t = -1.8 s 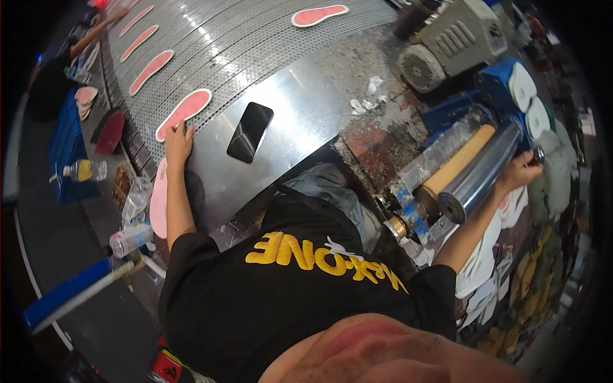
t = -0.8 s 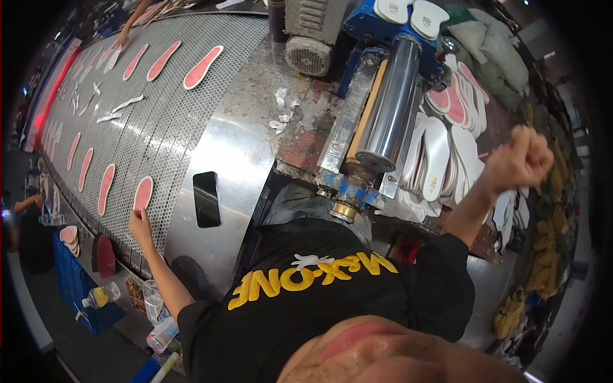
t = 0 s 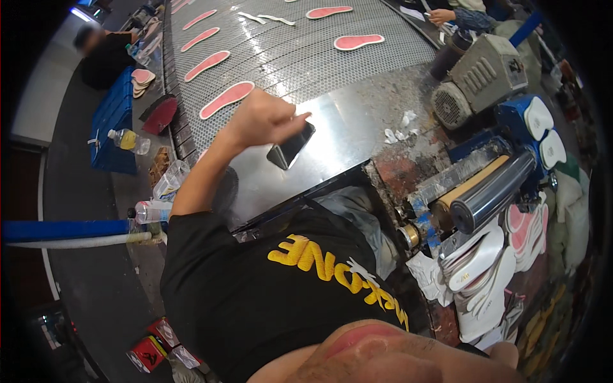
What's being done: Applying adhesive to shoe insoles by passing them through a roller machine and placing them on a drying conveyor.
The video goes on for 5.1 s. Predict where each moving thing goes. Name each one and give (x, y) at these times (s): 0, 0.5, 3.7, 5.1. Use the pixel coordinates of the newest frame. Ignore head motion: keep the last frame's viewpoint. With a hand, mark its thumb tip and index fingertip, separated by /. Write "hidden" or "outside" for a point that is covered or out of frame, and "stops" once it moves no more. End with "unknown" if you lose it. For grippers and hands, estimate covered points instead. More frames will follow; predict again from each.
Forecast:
left hand: (299, 118)/(268, 127) (267, 230)/(221, 221) (347, 118)/(337, 118) (411, 131)/(410, 128)
right hand: outside outside (583, 190)/(578, 201) (529, 273)/(529, 264)

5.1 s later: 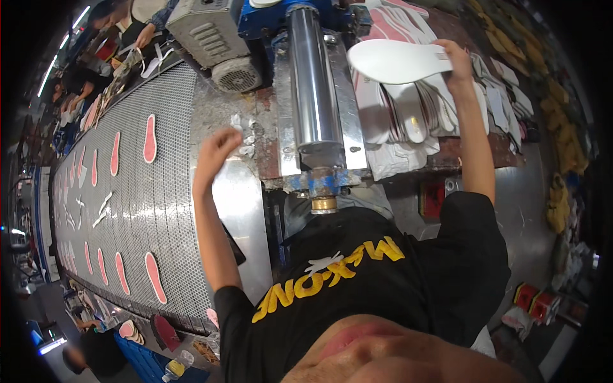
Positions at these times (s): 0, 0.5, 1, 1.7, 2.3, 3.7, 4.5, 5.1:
pink and white insole: (397, 60) (290, 92) (162, 129) (177, 164) (186, 127) (164, 139) stops
pink and white insole: hidden hidden hidden hidden hidden (438, 83) (448, 88) (317, 102)
left hand: (241, 137)/(240, 134) (252, 123)/(255, 70) (159, 159)/(177, 140) (167, 180)/(174, 178) (177, 144)/(180, 144) (213, 90)/(215, 85) (252, 90)/(257, 75) (269, 122)/(259, 74)
right hand: (442, 45)/(431, 41) (354, 77)/(347, 76) outside outside outside (467, 101)/(468, 92) (494, 98)/(490, 89) (360, 66)/(351, 66)

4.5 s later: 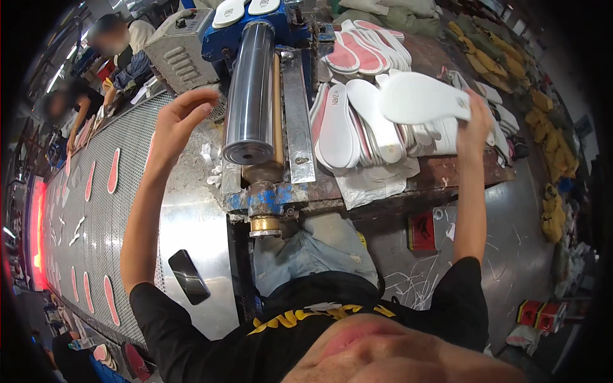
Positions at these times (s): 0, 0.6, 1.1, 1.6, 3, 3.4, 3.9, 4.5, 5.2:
pink and white insole: (423, 100) (235, 97) (148, 201) (136, 292) (144, 315) (127, 300) stops
pink and white insole: hidden hidden hidden hidden outside (358, 61) (233, 101) (144, 184) (165, 159)
left hand: (209, 107)/(216, 94) (220, 137)/(215, 90) (183, 207)/(178, 181) (140, 286)/(141, 280) (152, 307)/(155, 305) (140, 247)/(136, 237) (208, 143)/(218, 87) (137, 189)/(148, 189) (162, 164)/(164, 161)
right hand: (474, 100)/(468, 92) (314, 74)/(308, 77) outside outside outside (409, 41)/(396, 38) (309, 66)/(309, 63) outside/(309, 5) outside/(313, 7)

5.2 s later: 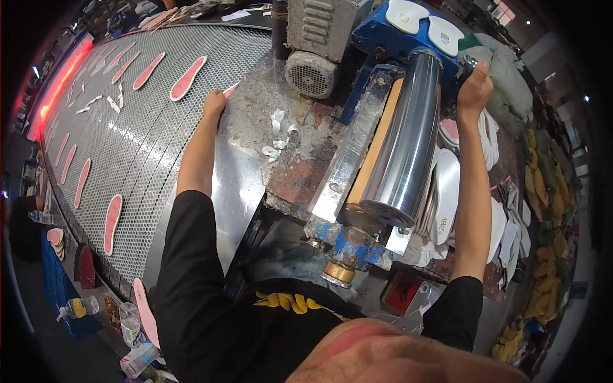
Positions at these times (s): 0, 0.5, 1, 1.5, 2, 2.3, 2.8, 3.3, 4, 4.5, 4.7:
pink and white insole: hidden hidden (479, 195) (496, 200) (444, 151) (375, 119) (209, 176) (140, 229) (144, 236) (138, 238) (135, 238)
left hand: (220, 94)/(223, 92) (224, 95)/(222, 97) (225, 91)/(221, 94) (229, 89)/(225, 90) (314, 69)/(320, 49) (329, 133)/(358, 86) (212, 156)/(219, 137) (137, 220)/(145, 220) (145, 217)/(142, 212) (181, 123)/(179, 118) (210, 93)/(210, 85)
right hand: (486, 62)/(473, 74) (490, 73)/(481, 75) (475, 218)/(490, 220) (499, 241)/(510, 233) (471, 194)/(481, 165) (480, 118)/(480, 105) (477, 57)/(462, 61) (482, 58)/(463, 59) (482, 59)/(462, 58) (487, 66)/(467, 71) (483, 63)/(462, 66)

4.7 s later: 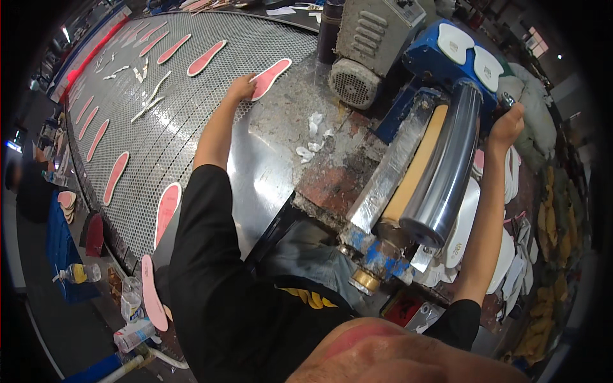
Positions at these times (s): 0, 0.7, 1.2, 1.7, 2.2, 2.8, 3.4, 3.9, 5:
pink and white insole: (269, 79) (279, 76) (285, 78) stops
pink and white insole with handwriting: (488, 68) (488, 68) (488, 68) (488, 68) (544, 104) (453, 163) (323, 110) (284, 124) (277, 115)
left hand: (254, 82)/(254, 75) (267, 80)/(272, 71) (286, 116)/(281, 117) (279, 117)/(272, 117) (291, 117)/(279, 120) (390, 142)/(421, 104) (291, 136)/(314, 113) (251, 128)/(281, 128) (236, 133)/(264, 125)
right hand: (520, 103)/(500, 102) (522, 104)/(501, 104) (514, 99)/(503, 104) (483, 56)/(490, 71) (557, 131)/(557, 125) (493, 173)/(490, 169) (502, 75)/(496, 85) (505, 79)/(498, 87) (506, 79)/(499, 83)

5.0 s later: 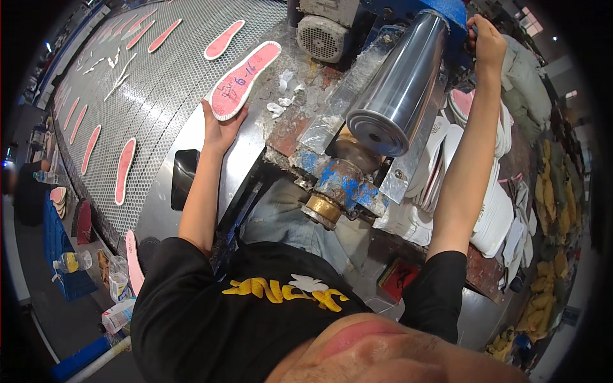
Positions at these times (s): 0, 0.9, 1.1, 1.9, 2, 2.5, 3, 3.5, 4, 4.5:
pink and white insole with handwriting: (243, 80) (245, 80) (244, 84) (247, 84) (248, 85) (250, 87) (248, 86) (250, 84) (256, 78) (204, 68)
left hand: (201, 101)/(230, 91) (210, 99)/(230, 90) (209, 99)/(232, 90) (204, 99)/(231, 90) (204, 100)/(231, 90) (205, 99)/(234, 90) (207, 100)/(231, 90) (218, 104)/(233, 93) (226, 99)/(234, 92) (186, 83)/(187, 80)

